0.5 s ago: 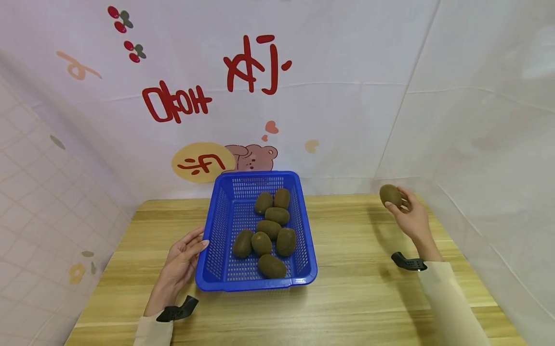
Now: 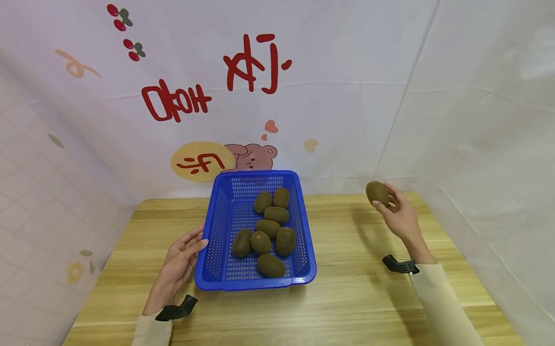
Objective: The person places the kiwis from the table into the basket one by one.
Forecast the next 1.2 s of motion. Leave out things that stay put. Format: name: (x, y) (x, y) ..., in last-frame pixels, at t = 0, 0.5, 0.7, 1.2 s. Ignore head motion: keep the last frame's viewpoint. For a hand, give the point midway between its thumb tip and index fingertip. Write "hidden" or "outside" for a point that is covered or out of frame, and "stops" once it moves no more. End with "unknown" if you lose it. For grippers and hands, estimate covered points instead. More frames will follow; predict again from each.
brown kiwi: (377, 194) (362, 191) (355, 190) (331, 187)
right hand: (382, 192) (365, 191) (358, 190) (335, 187)

